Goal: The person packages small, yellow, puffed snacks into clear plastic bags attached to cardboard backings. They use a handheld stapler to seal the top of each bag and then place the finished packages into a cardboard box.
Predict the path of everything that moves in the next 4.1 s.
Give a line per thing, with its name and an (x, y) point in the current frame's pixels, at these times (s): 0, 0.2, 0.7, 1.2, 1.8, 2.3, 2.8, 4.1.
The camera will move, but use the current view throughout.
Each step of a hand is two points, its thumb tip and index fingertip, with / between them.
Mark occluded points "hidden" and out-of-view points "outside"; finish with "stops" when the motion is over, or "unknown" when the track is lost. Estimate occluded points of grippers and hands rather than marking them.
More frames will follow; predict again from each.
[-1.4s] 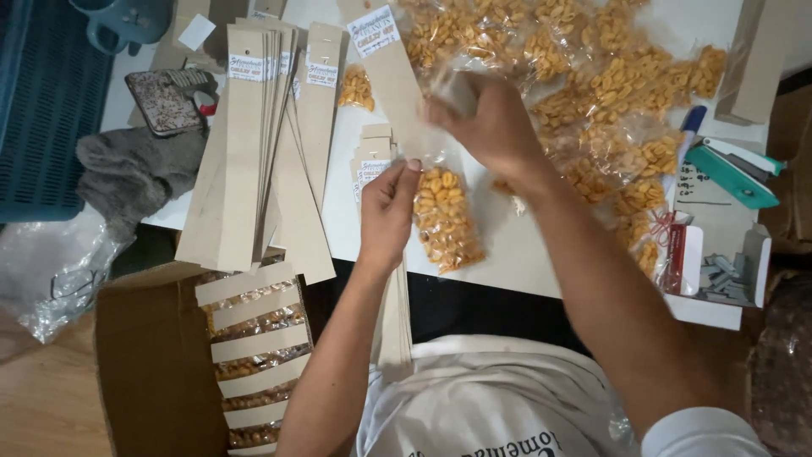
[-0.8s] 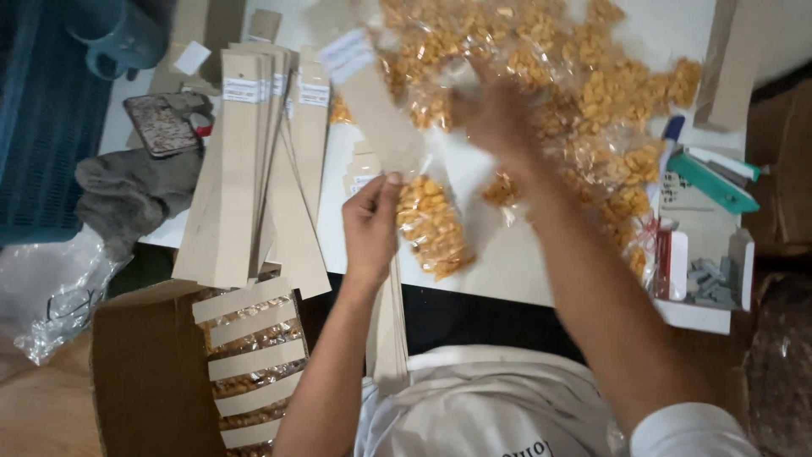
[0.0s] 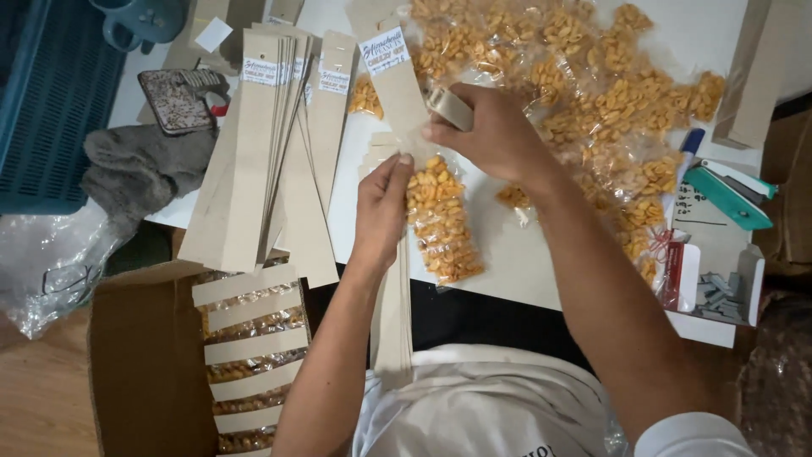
beige handheld stapler: (450, 108) (451, 82) (462, 100) (446, 119) (415, 88) (509, 94) (440, 103) (440, 102)
cardboard strip with snack bags: (417, 150) (431, 150) (388, 175) (409, 167) (420, 176) (406, 180) (420, 178) (420, 204)
small bag of yellow snacks: hidden hidden hidden hidden hidden (430, 120) (427, 169) (426, 191)
left hand: (409, 158)/(412, 187) (416, 166)/(416, 193) (376, 172)/(384, 169) (396, 156)/(413, 159) (388, 170)/(409, 179) (386, 155)/(385, 148) (398, 148)/(418, 164) (391, 150)/(410, 168)
right hand: (424, 128)/(447, 132) (432, 60)/(416, 100) (462, 102)/(476, 94) (423, 143)/(439, 142) (412, 89)/(411, 101) (456, 102)/(466, 99) (418, 126)/(432, 119) (415, 121)/(443, 128)

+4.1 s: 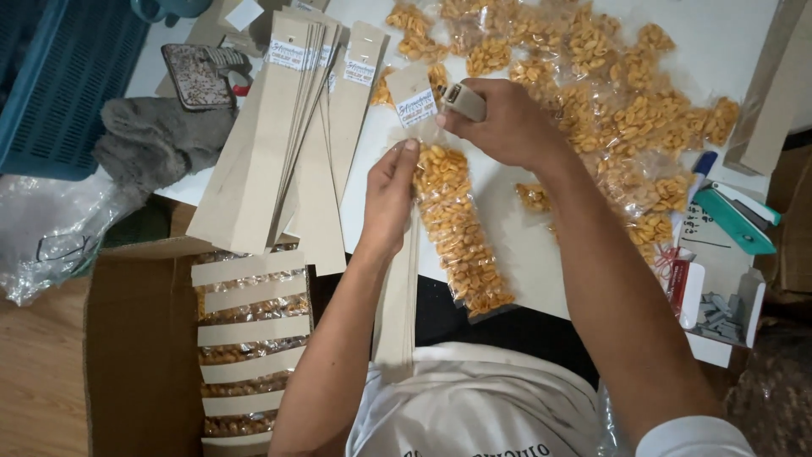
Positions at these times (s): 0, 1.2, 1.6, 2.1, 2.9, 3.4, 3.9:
beige handheld stapler: (464, 102) (504, 191) (499, 193) (528, 247) (624, 120) (447, 168) (513, 158)
cardboard strip with snack bags: (448, 197) (26, 393) (252, 305) stops
labeled cardboard backing strip: (400, 273) (400, 273) (400, 273) (400, 273) (401, 255) (394, 253) (322, 130)
left hand: (413, 143)/(429, 164) outside/(44, 397) (317, 324)/(309, 289) (297, 317)/(294, 293) (396, 326)/(368, 287) (373, 320)/(362, 337) (350, 271)/(342, 253)
right hand: (437, 117)/(465, 127) (486, 171)/(483, 186) (484, 175)/(481, 194) (543, 251)/(524, 236) (601, 120)/(627, 99) (443, 182)/(457, 150) (518, 172)/(492, 143)

